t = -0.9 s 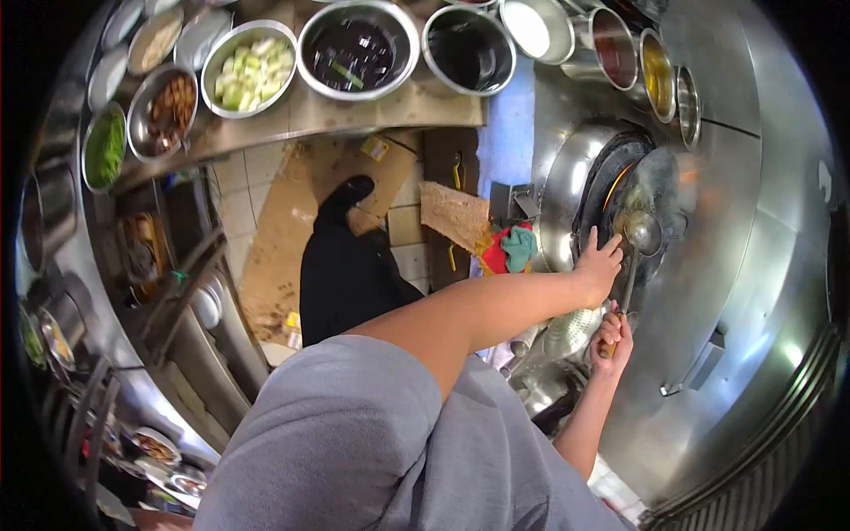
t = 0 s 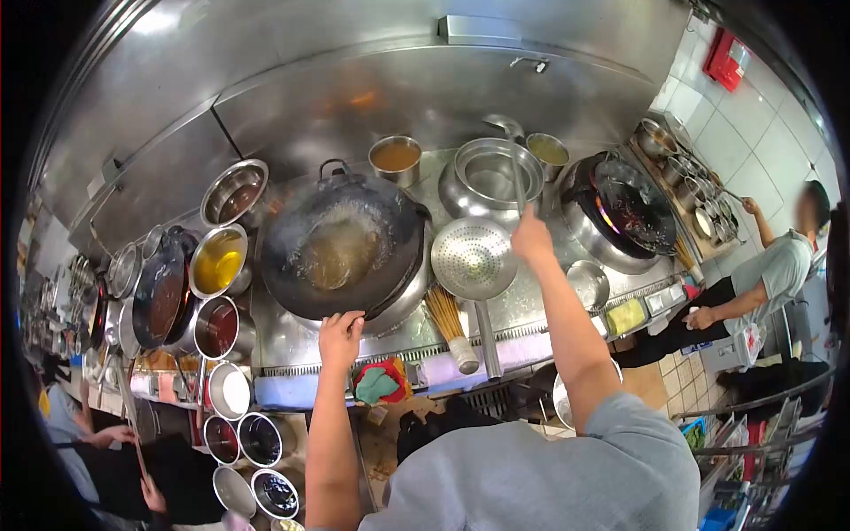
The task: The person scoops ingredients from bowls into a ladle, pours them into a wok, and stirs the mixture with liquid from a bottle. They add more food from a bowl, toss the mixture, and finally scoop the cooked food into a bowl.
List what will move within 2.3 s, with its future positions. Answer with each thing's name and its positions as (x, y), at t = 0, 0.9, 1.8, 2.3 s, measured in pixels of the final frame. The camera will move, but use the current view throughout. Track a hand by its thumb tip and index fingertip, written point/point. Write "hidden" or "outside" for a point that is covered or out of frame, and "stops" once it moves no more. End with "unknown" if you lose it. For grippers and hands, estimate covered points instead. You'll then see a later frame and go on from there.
steel ladle with wooden handle: (515, 170) (438, 237) (312, 300) (336, 294)
left hand: (362, 317)/(359, 315) (346, 347)/(349, 333) (367, 357)/(350, 340) (359, 373)/(351, 360)
right hand: (521, 224)/(526, 211) (502, 249)/(466, 245) (361, 348)/(358, 361) (431, 406)/(432, 393)

